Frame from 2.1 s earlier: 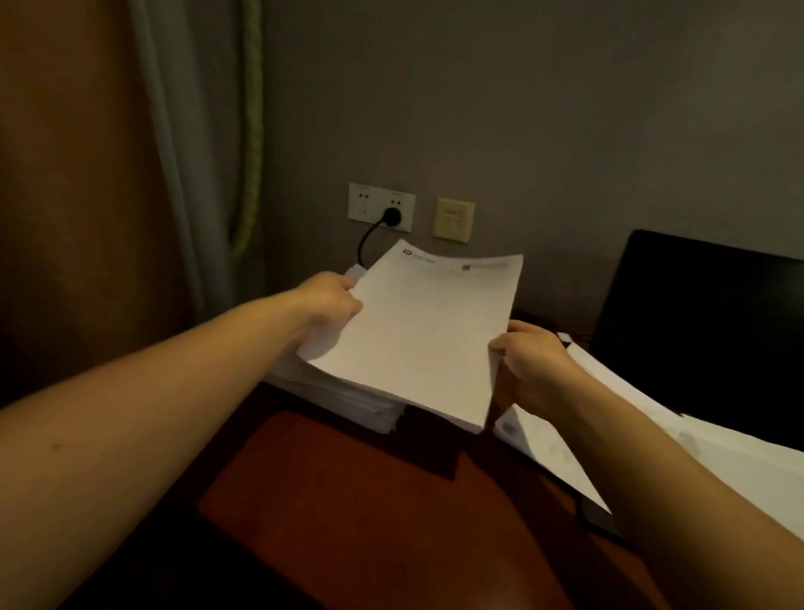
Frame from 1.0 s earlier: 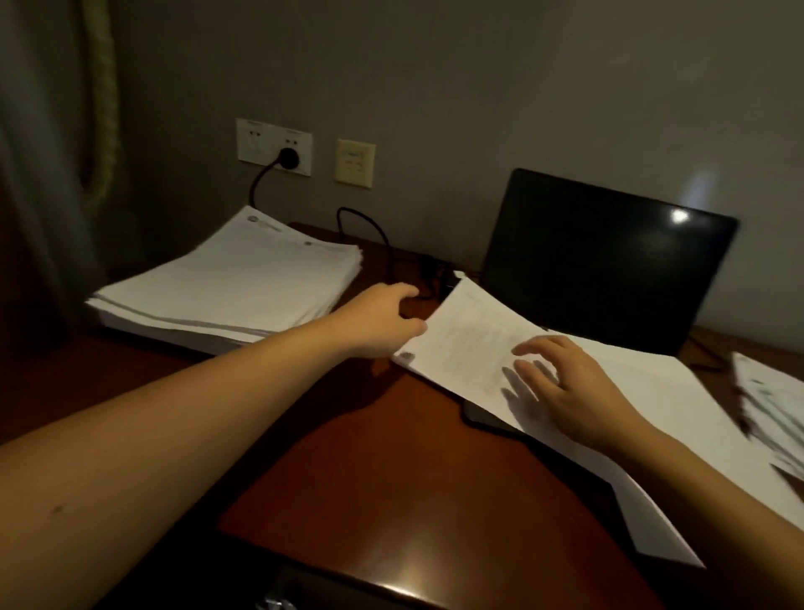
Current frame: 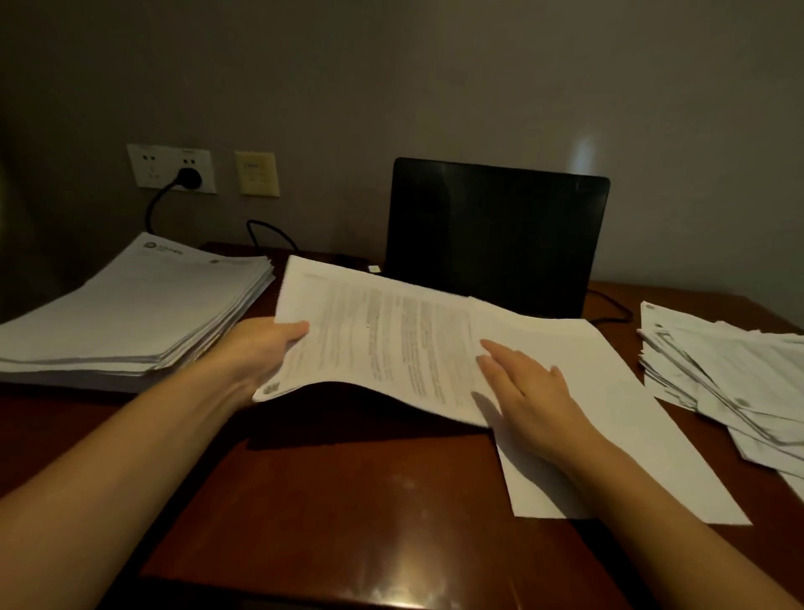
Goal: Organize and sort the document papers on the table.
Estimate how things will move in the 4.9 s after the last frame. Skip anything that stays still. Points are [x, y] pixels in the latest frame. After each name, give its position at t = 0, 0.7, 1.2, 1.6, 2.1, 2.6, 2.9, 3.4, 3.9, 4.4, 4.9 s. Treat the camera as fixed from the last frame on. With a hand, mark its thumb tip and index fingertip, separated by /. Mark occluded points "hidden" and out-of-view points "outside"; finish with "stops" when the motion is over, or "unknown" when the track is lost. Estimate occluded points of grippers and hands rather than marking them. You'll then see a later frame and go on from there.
printed contract with QR code: [389, 342] [380, 280] [480, 406] [482, 411] [494, 411] [496, 325] [514, 243] [505, 267] [380, 266] [177, 267] [120, 298]
blank white sheet: [609, 409] [609, 409] [609, 409] [609, 409] [600, 464] [408, 257] [382, 159] hidden hidden hidden hidden
left hand: [309, 327]/[311, 336] [310, 325]/[309, 306] [465, 423]/[471, 390] [459, 436]/[473, 397] [463, 441]/[477, 406] [401, 315]/[366, 282] [420, 242]/[424, 218] [443, 307]/[439, 276] [343, 309]/[343, 286] [122, 265]/[116, 241] [53, 292]/[82, 283]
right hand: [481, 362]/[477, 338] [462, 302]/[459, 273] [558, 380]/[584, 340] [571, 390]/[601, 375] [558, 398]/[575, 413] [558, 346]/[555, 339] [565, 305]/[569, 288] [530, 333]/[540, 304] [433, 316]/[436, 292] [257, 284]/[266, 265] [188, 320]/[208, 308]

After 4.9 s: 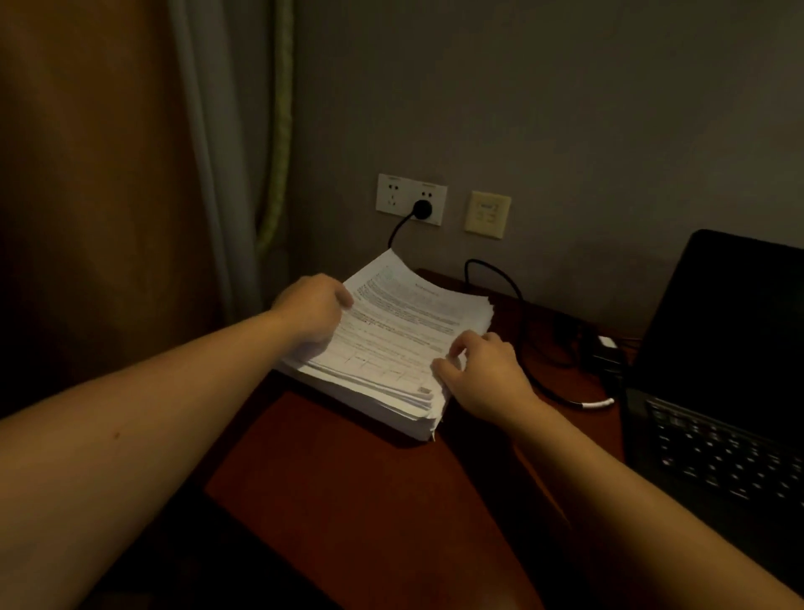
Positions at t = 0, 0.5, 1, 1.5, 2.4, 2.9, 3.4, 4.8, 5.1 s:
left hand: [333, 304]/[349, 299] [406, 326]/[392, 296] [722, 468]/[690, 383] outside outside outside outside [750, 557]/[724, 557] [679, 510]/[712, 498]
right hand: [436, 361]/[450, 351] [457, 355]/[476, 340] [777, 476]/[784, 431] outside outside outside outside outside [772, 534]/[725, 487]

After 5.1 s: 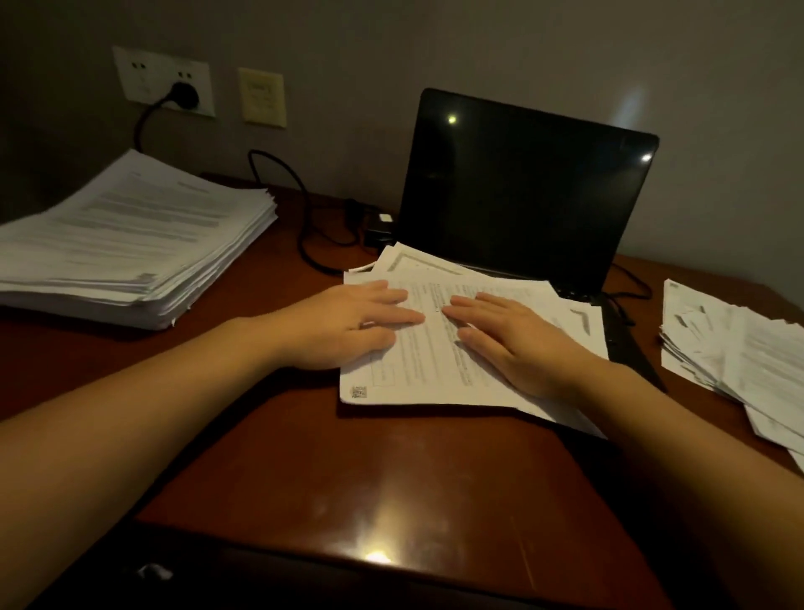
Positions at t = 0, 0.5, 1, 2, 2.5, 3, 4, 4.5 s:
printed contract with bordered certificates: [446, 346] [454, 313] [445, 307] [470, 295] [483, 291] [459, 286] [456, 322] [457, 332]
left hand: [400, 328]/[428, 314] [401, 321]/[408, 299] [417, 340]/[444, 334] [427, 316]/[451, 307] [427, 324]/[447, 232] [371, 285]/[407, 268] [472, 404]/[474, 323] [471, 433]/[489, 351]
right hand: [462, 327]/[446, 307] [452, 367]/[471, 322] [444, 357]/[474, 296] [496, 361]/[539, 285] [509, 354]/[536, 288] [461, 392]/[457, 370] [517, 426]/[530, 369] [511, 396]/[561, 329]

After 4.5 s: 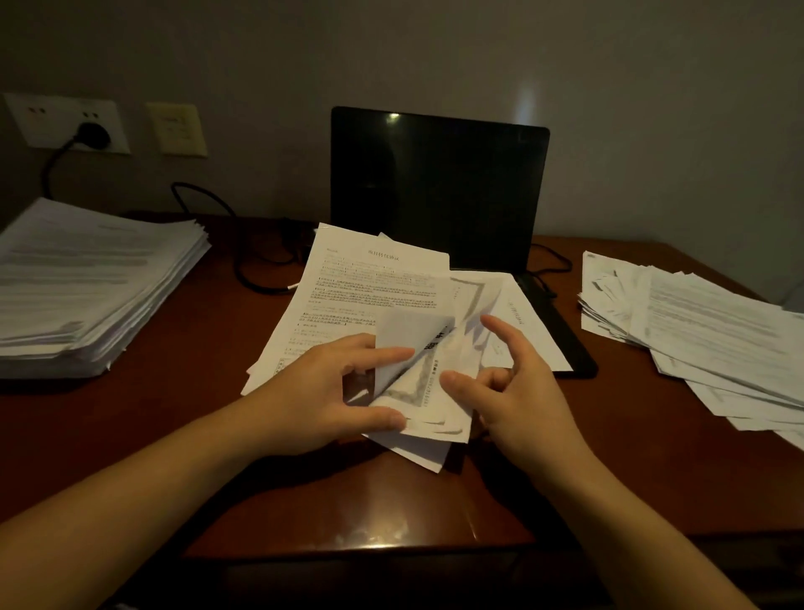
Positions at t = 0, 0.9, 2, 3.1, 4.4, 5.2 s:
printed contract with bordered certificates: [377, 327] [379, 321] [381, 322] [408, 238] [233, 229] [65, 279]
left hand: [406, 415]/[416, 340] [379, 354]/[386, 274] [377, 355]/[376, 258] [320, 226]/[327, 191] [131, 221]/[111, 171] outside
right hand: [442, 376]/[479, 310] [450, 380]/[484, 296] [455, 369]/[493, 304] [505, 271]/[498, 245] [293, 221]/[287, 200] [111, 278]/[123, 278]

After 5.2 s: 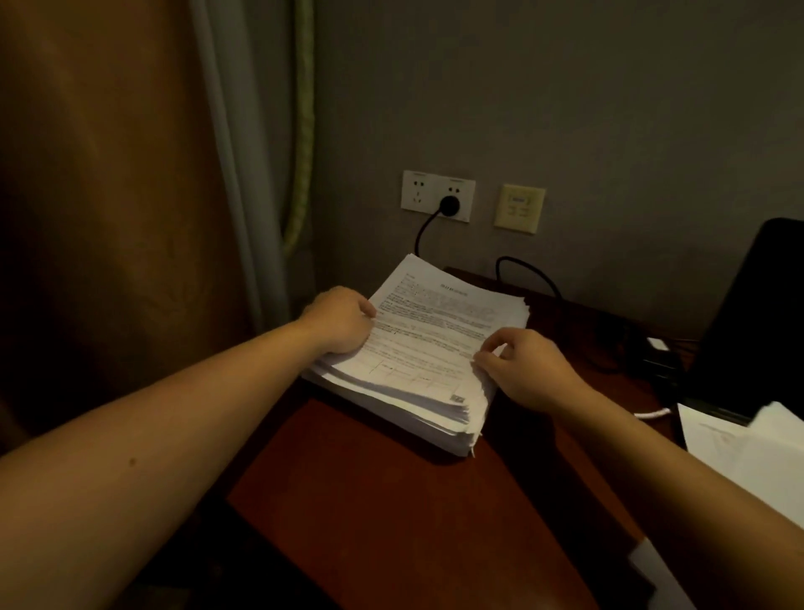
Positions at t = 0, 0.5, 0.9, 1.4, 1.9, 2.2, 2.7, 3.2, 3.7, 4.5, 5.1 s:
bundle of blank white sheets: [760, 472] [760, 472] [760, 472] outside outside outside outside outside outside outside outside
stapled printed contract with QR code: hidden outside outside outside outside outside [741, 544] [724, 558] [779, 570] outside outside
left hand: [371, 317]/[374, 313] [615, 386]/[618, 350] [798, 543]/[784, 478] [741, 530]/[701, 464] [783, 512]/[759, 538] outside/[793, 544] [790, 494]/[772, 483] [771, 522]/[700, 451] outside outside outside/[737, 576]
right hand: [473, 352]/[479, 353] [672, 420]/[656, 418] outside outside outside outside outside outside outside outside outside

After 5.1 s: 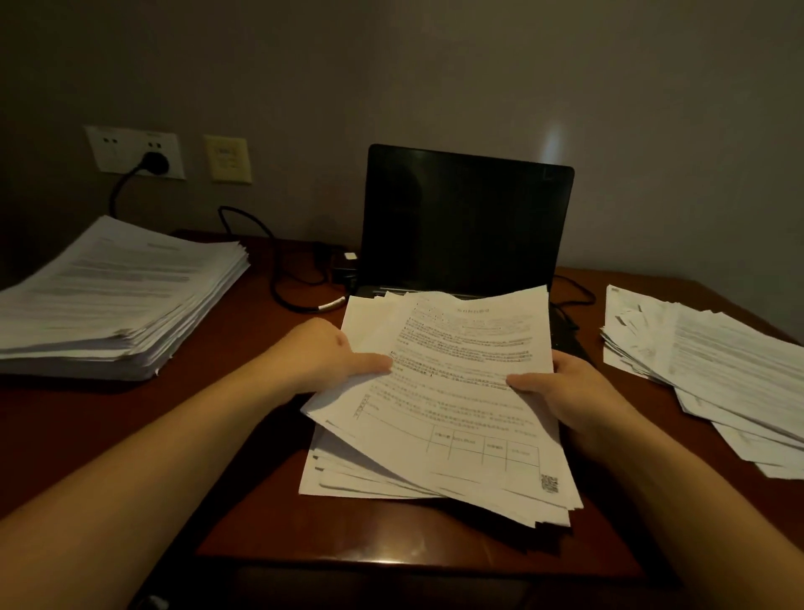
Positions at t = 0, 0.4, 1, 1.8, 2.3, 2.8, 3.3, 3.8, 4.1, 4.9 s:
bundle of blank white sheets: [364, 475] [342, 432] [334, 175] hidden hidden hidden hidden hidden hidden hidden
stapled printed contract with QR code: [459, 390] [456, 362] [479, 237] [442, 265] [344, 268] [163, 242] [85, 286] [111, 286] [89, 273] hidden
left hand: [394, 364]/[347, 378] [366, 315]/[343, 302] [365, 242]/[347, 212] [371, 293]/[362, 266] [293, 288]/[265, 211] [95, 248]/[88, 209] [27, 287]/[46, 276] [85, 282]/[68, 267] [219, 285]/[207, 256] [670, 361]/[650, 329]
right hand: [510, 379]/[506, 360] [515, 353]/[509, 330] [543, 264]/[542, 236] [494, 313]/[508, 283] [420, 288]/[417, 260] [247, 260]/[227, 237] [153, 295]/[176, 280] [162, 294]/[195, 278] [258, 284]/[290, 257] [750, 378]/[756, 376]

